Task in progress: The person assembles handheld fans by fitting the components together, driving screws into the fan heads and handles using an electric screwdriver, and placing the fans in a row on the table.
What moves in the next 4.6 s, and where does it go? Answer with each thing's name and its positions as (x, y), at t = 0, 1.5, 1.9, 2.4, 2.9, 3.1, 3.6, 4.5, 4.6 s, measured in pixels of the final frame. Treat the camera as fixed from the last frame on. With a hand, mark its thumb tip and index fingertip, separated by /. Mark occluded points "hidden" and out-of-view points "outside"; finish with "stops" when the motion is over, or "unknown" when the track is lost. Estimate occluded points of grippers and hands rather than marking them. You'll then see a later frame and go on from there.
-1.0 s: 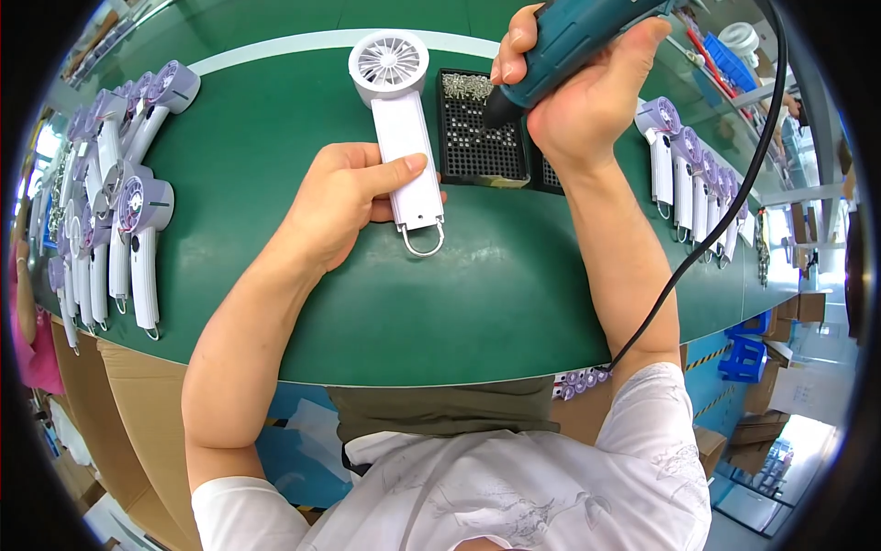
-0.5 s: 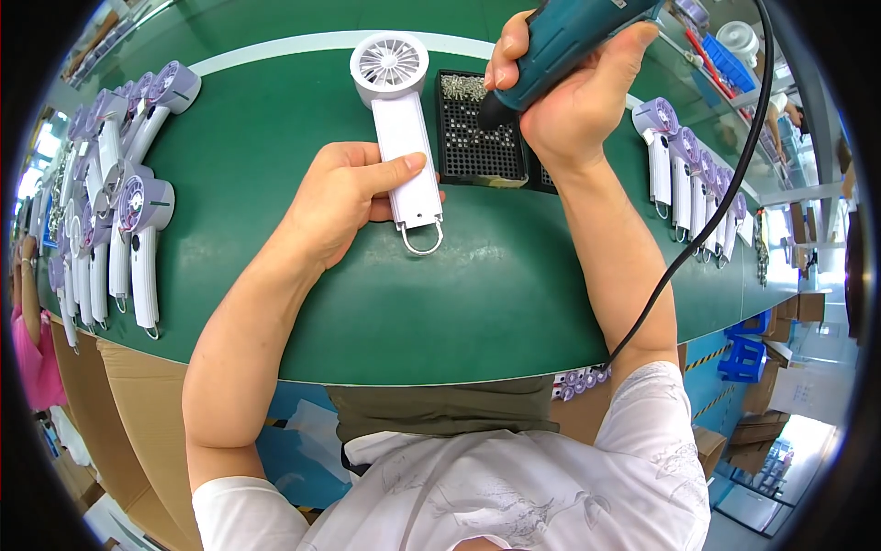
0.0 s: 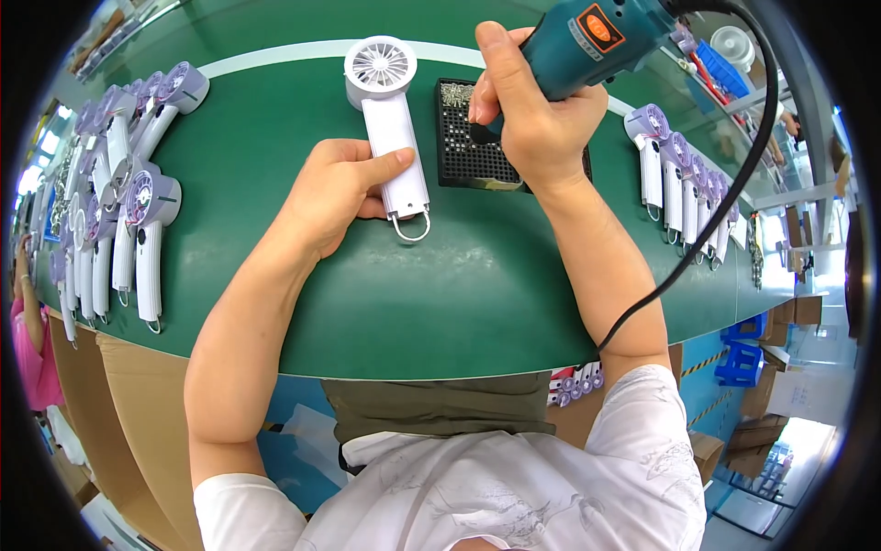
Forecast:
white and lavender handheld fan: (391, 128) (394, 127) (397, 129) (400, 121) (383, 154) (406, 254) (459, 272) (464, 275) (468, 278)
teal corded electric screwdriver: (564, 58) (596, 123) (598, 139) (570, 139) (682, 136) (527, 166) (528, 180) (615, 127) (656, 75)
left hand: (407, 150)/(407, 168) (416, 146)/(415, 171) (418, 148)/(417, 172) (421, 143)/(421, 167) (388, 217)/(357, 218) (387, 293)/(363, 289) (462, 309)/(430, 295) (462, 251)/(456, 177) (467, 254)/(465, 178)
right hand: (479, 41)/(485, 54) (542, 80)/(495, 99) (497, 110)/(489, 147) (433, 146)/(451, 148) (640, 96)/(612, 95) (477, 174)/(471, 174) (495, 193)/(488, 188) (691, 84)/(559, 92) (753, 82)/outside

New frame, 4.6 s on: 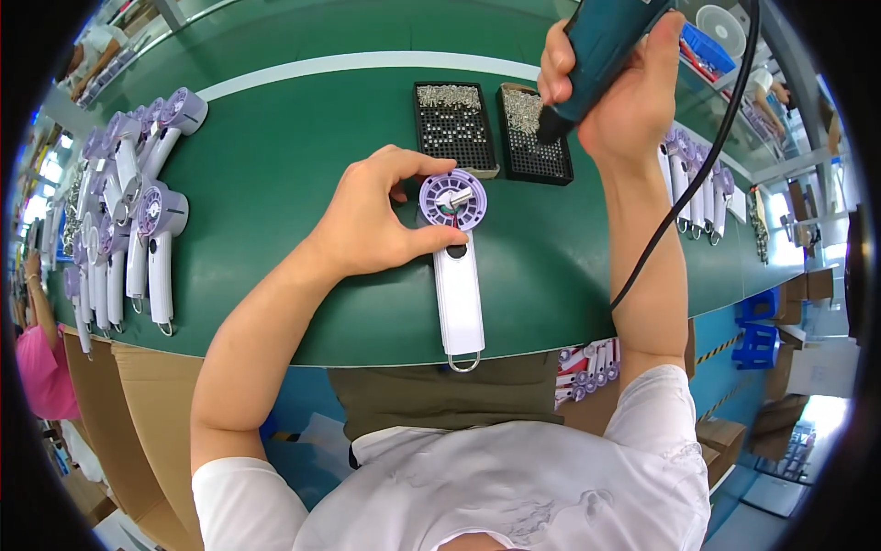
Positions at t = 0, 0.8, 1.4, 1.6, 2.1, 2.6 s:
teal corded electric screwdriver: (603, 44) (568, 60) (562, 50) (573, 54) (602, 91) (565, 90)
left hand: (454, 241)/(446, 170) (460, 243)/(461, 196) (458, 241)/(462, 194) (458, 239)/(461, 194) (458, 239)/(459, 193) (457, 242)/(450, 196)
right hand: (702, 32)/outside (560, 11)/(527, 24) (526, 11)/(515, 38) (559, 8)/(536, 27) (653, 20)/(548, 32) (607, 34)/(503, 47)

